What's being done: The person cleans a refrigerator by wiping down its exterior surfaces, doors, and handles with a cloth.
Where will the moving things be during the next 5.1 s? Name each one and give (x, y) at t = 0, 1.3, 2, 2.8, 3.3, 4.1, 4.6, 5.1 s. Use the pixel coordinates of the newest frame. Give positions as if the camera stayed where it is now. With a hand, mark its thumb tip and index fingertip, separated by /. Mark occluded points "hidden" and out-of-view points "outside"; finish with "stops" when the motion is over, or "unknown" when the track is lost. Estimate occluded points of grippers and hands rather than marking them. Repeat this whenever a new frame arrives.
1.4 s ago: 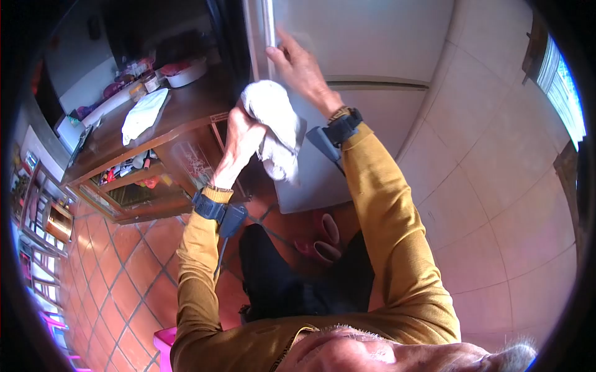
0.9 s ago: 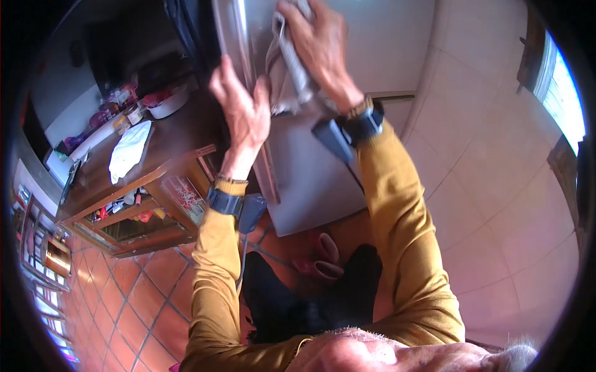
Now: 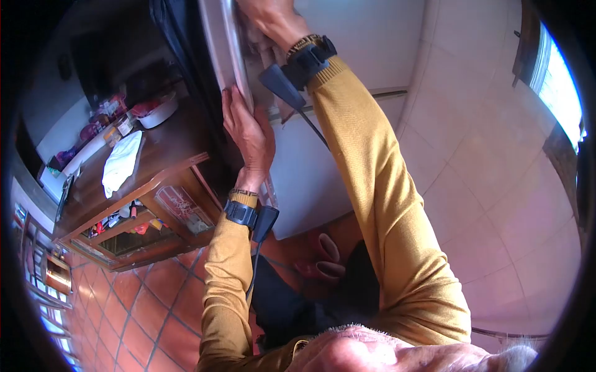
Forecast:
white frayed cleaning cloth: (264, 51) (272, 76) (236, 28) (237, 49) (244, 64) (241, 58) (241, 47) (244, 62)
left hand: (257, 108)/(235, 86) (254, 109)/(234, 88) (263, 111)/(235, 90) (267, 117)/(239, 96) (265, 116)/(238, 97) (255, 118)/(235, 94) stops
right hand: outside (245, 9)/(241, 5) outside outside outside outside outside outside

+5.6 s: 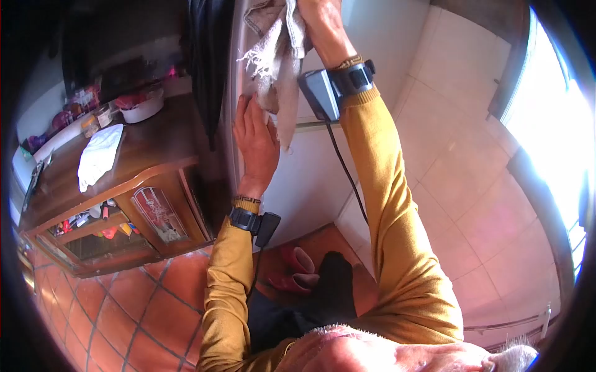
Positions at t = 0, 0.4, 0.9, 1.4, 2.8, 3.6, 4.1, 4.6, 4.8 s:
white frayed cleaning cloth: (275, 51) (277, 65) (278, 58) (282, 76) (279, 154) (277, 151) (275, 149) (267, 182) (266, 174)
left hand: (269, 125)/(258, 98) (266, 126)/(257, 98) (267, 125)/(256, 96) (269, 125)/(257, 98) (268, 130)/(251, 112) unknown
right hand: outside outside/(286, 1) outside (286, 5)/(285, 10) (268, 115)/(275, 112) unknown

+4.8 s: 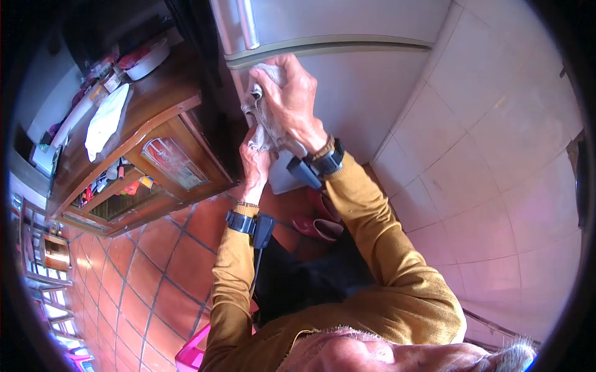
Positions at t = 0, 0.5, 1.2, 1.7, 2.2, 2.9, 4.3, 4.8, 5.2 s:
white frayed cleaning cloth: (264, 110) (266, 119) (263, 118) (259, 118) (262, 134) (293, 116) (270, 95) (296, 119) (287, 144)
left hand: (266, 129)/(267, 123) (270, 136)/(262, 122) (263, 130)/(264, 120) (267, 134)/(267, 123) (264, 141)/(264, 130) (264, 130)/(269, 130) stops
right hand: (256, 74)/(271, 69) (258, 84)/(269, 85) (255, 82)/(271, 79) (250, 87)/(270, 75) (252, 106)/(271, 90) (292, 56)/(301, 52) (244, 43)/(253, 51) (303, 50)/(291, 63) (298, 89)/(286, 94)

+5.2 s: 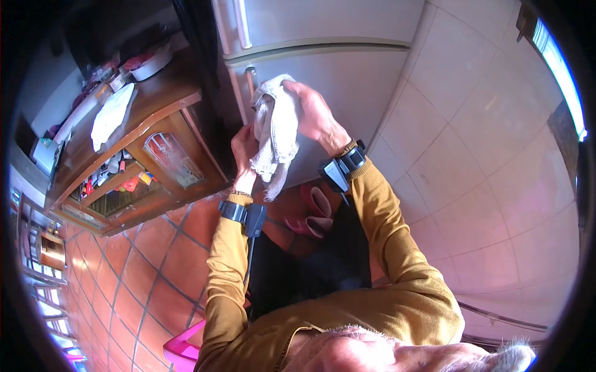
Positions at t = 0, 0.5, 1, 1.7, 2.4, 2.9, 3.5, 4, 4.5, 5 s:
white frayed cleaning cloth: (276, 130) (265, 143) (228, 165) (238, 79) (252, 96) (227, 49) (236, 69) (229, 47) (221, 39) (233, 53)
left hand: (254, 125)/(260, 124) (271, 159)/(264, 159) (180, 120)/(198, 112) (245, 17)/(246, 17) (257, 28)/(242, 22) outside (245, 5)/outside outside outside (250, 10)/outside
right hand: (285, 82)/(275, 87) (272, 107)/(257, 107) (264, 98)/(269, 82) (249, 86)/(257, 69) (250, 88)/(257, 68) (249, 87)/(258, 68) stops

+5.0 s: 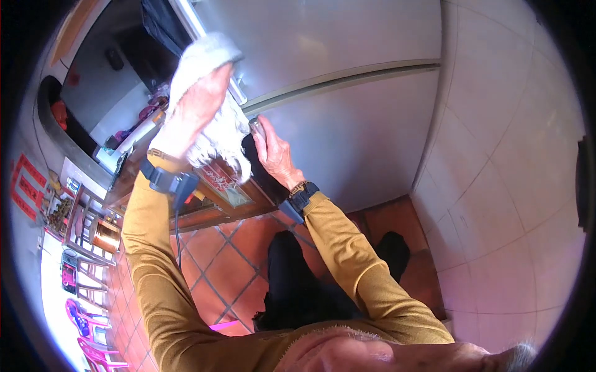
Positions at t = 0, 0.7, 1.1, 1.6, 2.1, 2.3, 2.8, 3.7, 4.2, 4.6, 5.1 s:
white frayed cleaning cloth: (222, 116) (217, 112) (207, 89) (208, 98) (208, 104) (208, 99) (215, 106) (213, 106) (227, 128) (215, 109) (208, 94)
left hand: (228, 72)/(233, 58) (212, 77)/(212, 65) (216, 45)/(210, 40) (211, 52)/(209, 46) (211, 55)/(210, 49) (211, 49)/(209, 41) (218, 63)/(216, 55) (212, 63)/(212, 52) (226, 103)/(228, 89) (210, 70)/(213, 63) (211, 57)/(215, 46)

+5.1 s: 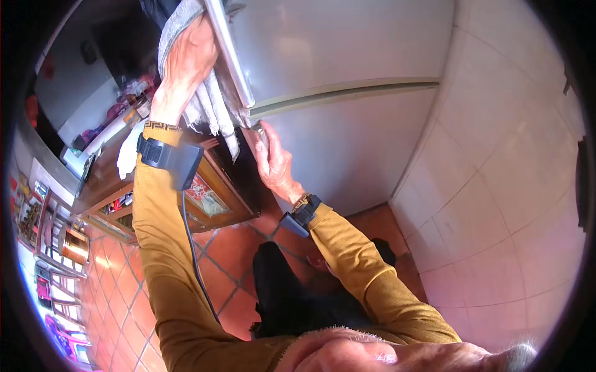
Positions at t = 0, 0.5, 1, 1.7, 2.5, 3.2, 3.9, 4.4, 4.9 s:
white frayed cleaning cloth: (209, 91) (227, 133) (217, 107) (226, 117) (215, 93) (243, 180) (288, 205) (277, 132) (291, 152)
left hand: (218, 47)/(224, 35) (230, 98)/(233, 82) (220, 59)/(224, 45) (224, 68)/(227, 55) (213, 32)/(217, 19) (231, 172)/(230, 162) (272, 171)/(273, 161) (269, 133)/(235, 114) (267, 134)/(235, 114)
right hand: (258, 144)/(266, 122) (259, 142)/(266, 120) (259, 142)/(266, 120) (260, 142)/(267, 121) (260, 142)/(265, 121) (259, 142)/(264, 120) (293, 165)/(286, 155) (255, 105)/(266, 95) (261, 101)/(271, 95)

